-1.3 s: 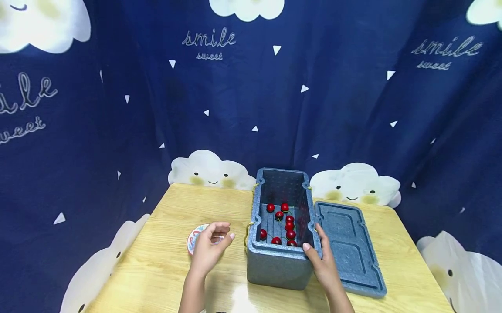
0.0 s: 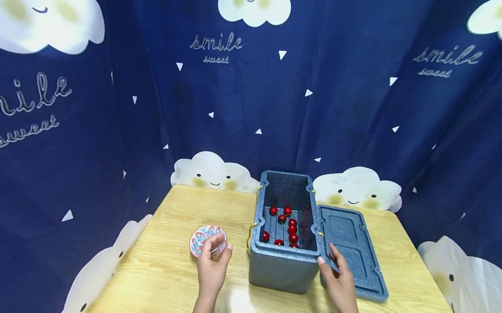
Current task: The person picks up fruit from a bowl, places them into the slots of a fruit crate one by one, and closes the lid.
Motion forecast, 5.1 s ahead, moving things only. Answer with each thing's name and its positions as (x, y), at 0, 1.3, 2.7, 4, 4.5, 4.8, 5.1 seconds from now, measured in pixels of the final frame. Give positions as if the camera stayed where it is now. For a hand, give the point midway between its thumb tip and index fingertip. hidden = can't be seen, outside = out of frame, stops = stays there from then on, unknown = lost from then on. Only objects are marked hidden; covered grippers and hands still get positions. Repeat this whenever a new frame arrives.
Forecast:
blue-gray foam crate lid: (350, 249) (350, 249) (350, 249) (361, 255) (366, 246) (366, 241) (358, 238)
left hand: (230, 240) (306, 249) (338, 276) (347, 286) (347, 284) (347, 280) (339, 275)
right hand: (327, 249) (370, 266) (394, 280) (406, 293) unknown

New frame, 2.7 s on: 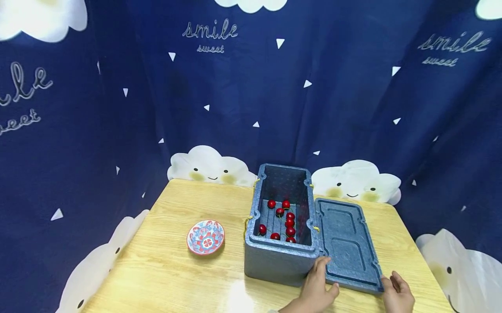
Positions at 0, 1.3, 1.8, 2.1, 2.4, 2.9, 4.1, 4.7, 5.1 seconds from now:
blue-gray foam crate lid: (347, 243) (360, 249) (365, 241) (365, 237) (357, 233) (351, 225) (301, 200) (302, 194) (300, 191)
left hand: (336, 270) (345, 280) (346, 279) (345, 275) (337, 271) (324, 268) (274, 240) (273, 232) (271, 227)
right hand: (391, 273) (403, 286) unknown

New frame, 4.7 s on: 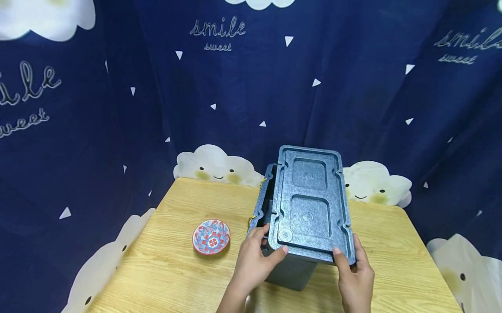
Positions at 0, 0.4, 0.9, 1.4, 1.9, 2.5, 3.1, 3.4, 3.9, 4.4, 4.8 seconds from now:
blue-gray foam crate lid: (310, 197) (308, 192) (315, 189) (315, 191) (317, 183) (321, 178) (327, 174) (317, 168) (310, 161) (311, 163) (313, 172)
left hand: (280, 234) (277, 229) (280, 230) (282, 232) (282, 222) (284, 212) (284, 205) (279, 198) (272, 185) (265, 181) (263, 188)
right hand: (347, 239) (351, 238) (352, 240) (352, 239) (350, 237) (349, 229) (346, 223) (340, 214) (346, 198) (344, 200) (346, 205)

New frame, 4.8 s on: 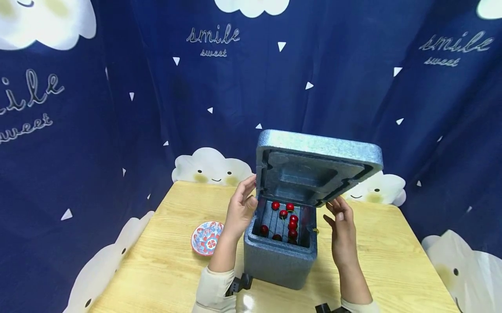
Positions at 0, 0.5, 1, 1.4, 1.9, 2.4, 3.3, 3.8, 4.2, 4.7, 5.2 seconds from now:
blue-gray foam crate lid: (307, 171) (303, 199) (298, 213) (295, 213) (292, 208) (288, 202) (291, 200) (292, 198) stops
left hand: (258, 187) (256, 193) (254, 190) (257, 192) (262, 197) (261, 194) (265, 196) (264, 195) (266, 194) stops
right hand: (339, 202) (344, 204) (342, 212) (343, 210) (326, 211) (318, 204) (320, 201) (321, 199) stops

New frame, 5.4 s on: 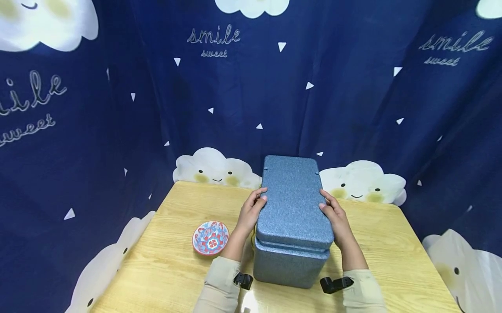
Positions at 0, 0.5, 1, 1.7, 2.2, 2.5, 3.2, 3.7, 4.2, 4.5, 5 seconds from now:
left hand: (268, 193) (268, 193) (270, 189) (267, 186) (268, 182) (265, 190) (267, 194) (268, 199) (270, 191) (272, 175) (273, 172)
right hand: (323, 197) (323, 198) (325, 198) (322, 195) (322, 192) (322, 200) (321, 202) (320, 204) (316, 197) (313, 180) (312, 177)

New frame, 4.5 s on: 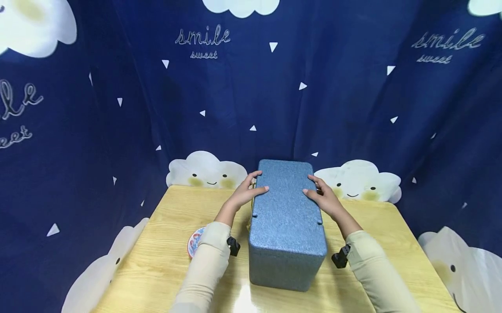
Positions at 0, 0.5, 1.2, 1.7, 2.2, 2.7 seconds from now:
left hand: (267, 178) (268, 175) (266, 191) (258, 220) stops
right hand: (309, 182) (308, 179) (311, 190) (318, 223) stops

